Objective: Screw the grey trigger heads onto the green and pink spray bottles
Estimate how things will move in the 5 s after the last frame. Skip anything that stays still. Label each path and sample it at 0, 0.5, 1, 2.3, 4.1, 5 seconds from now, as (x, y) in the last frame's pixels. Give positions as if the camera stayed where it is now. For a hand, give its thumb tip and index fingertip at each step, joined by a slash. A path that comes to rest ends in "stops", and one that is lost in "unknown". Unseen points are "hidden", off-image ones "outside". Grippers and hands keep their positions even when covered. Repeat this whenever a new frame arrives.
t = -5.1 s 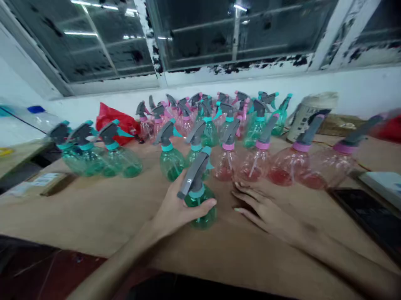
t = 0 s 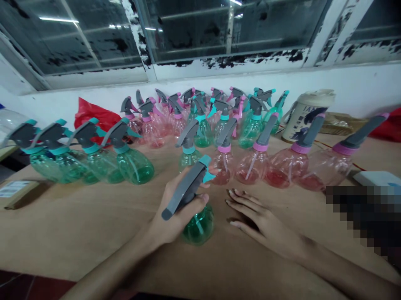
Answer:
left hand: (207, 193)/(212, 181) (204, 192)/(206, 187) (205, 195)/(212, 171) (207, 192)/(211, 177) (206, 197)/(206, 182) (207, 199)/(212, 170)
right hand: (235, 224)/(227, 203) (238, 221)/(228, 203) (239, 216)/(235, 199) (241, 217)/(235, 197) stops

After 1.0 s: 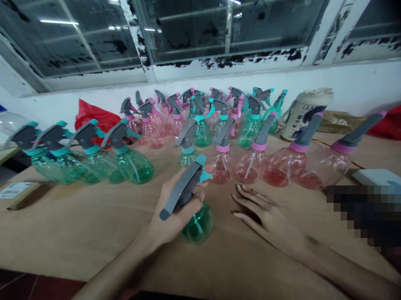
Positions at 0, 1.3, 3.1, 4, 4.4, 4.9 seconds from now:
left hand: (203, 194)/(210, 171) (204, 192)/(209, 176) (204, 197)/(204, 181) (205, 199)/(210, 169) (207, 199)/(212, 174) unknown

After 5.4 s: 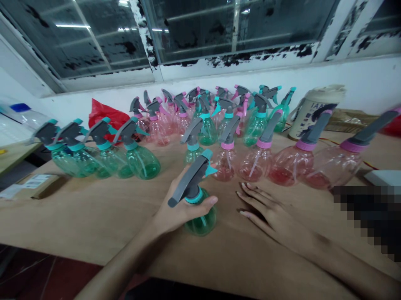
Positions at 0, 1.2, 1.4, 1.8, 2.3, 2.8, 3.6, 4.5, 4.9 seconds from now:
green spray bottle with grey trigger: (200, 208) (162, 190) (163, 181) (168, 166) (167, 159) (167, 159) stops
green spray bottle with grey trigger: (193, 154) (193, 154) (193, 154) (193, 163) (192, 166) (194, 179) (210, 214) (225, 198) (226, 197)
left hand: (215, 197)/(213, 170) (168, 196)/(162, 175) (167, 183)/(160, 166) (173, 168)/(165, 157) (173, 161)/(164, 149) (170, 162)/(160, 144) (228, 204)/(221, 164) (233, 182)/(246, 170) (232, 184)/(244, 180)
right hand: (245, 214)/(238, 194) (209, 177)/(210, 165) (195, 168)/(204, 148) (187, 164)/(203, 142) (185, 169)/(200, 156) (188, 184)/(204, 172) (196, 241)/(212, 196) (246, 208)/(240, 196) (246, 211)/(239, 196)

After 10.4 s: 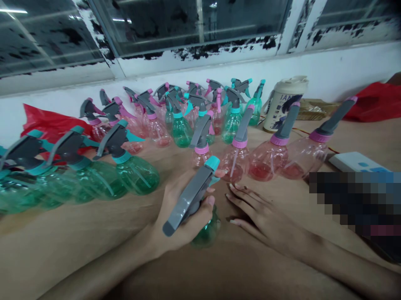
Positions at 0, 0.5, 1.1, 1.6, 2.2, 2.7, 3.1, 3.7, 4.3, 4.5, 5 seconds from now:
green spray bottle with grey trigger: (203, 221) (203, 220) (201, 220) (204, 221) (204, 221) (201, 228) (205, 225) (203, 228) (168, 182) (168, 175) (168, 173)
pink spray bottle with grey trigger: (200, 157) (200, 157) (200, 157) (200, 157) (200, 157) (200, 157) (200, 157) (200, 157) (200, 157) (198, 172) (199, 180)
left hand: (211, 198)/(219, 192) (211, 200)/(221, 186) (210, 195)/(216, 192) (209, 198)/(213, 200) (210, 197)/(213, 201) (209, 204)/(218, 198) (218, 206)/(225, 179) (208, 225)/(201, 205) (172, 171)/(164, 160) (170, 165)/(165, 156) (169, 163)/(162, 149)
right hand: (235, 222)/(228, 197) (235, 222)/(227, 196) (234, 222)/(228, 197) (235, 222)/(228, 197) (234, 222)/(228, 197) (234, 222)/(228, 197) (235, 222)/(228, 197) (236, 219)/(230, 196) (195, 172)/(211, 142) (192, 169)/(210, 146) (194, 178)/(209, 159)

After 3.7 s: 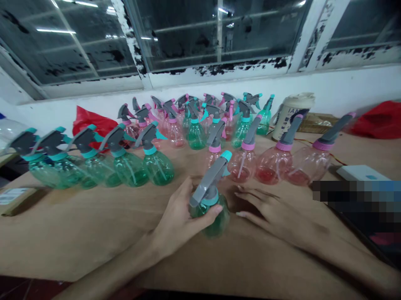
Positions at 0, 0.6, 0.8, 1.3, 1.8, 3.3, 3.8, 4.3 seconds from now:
green spray bottle with grey trigger: (212, 211) (183, 173) (184, 168) (184, 166) (183, 163) stops
pink spray bottle with grey trigger: (214, 157) (214, 157) (214, 164) (215, 169) (212, 196) (223, 198) hidden hidden
left hand: (217, 205)/(213, 190) (189, 164)/(183, 155) (187, 159)/(183, 152) (186, 157)/(182, 146) (197, 207)/(189, 175) (232, 177)/(234, 178) unknown
right hand: (241, 212)/(236, 193) (208, 166)/(222, 143) (205, 165)/(222, 147) (206, 172)/(220, 158) (202, 212)/(218, 187) (235, 220)/(229, 192) (240, 220)/(232, 193) (241, 220)/(232, 191)

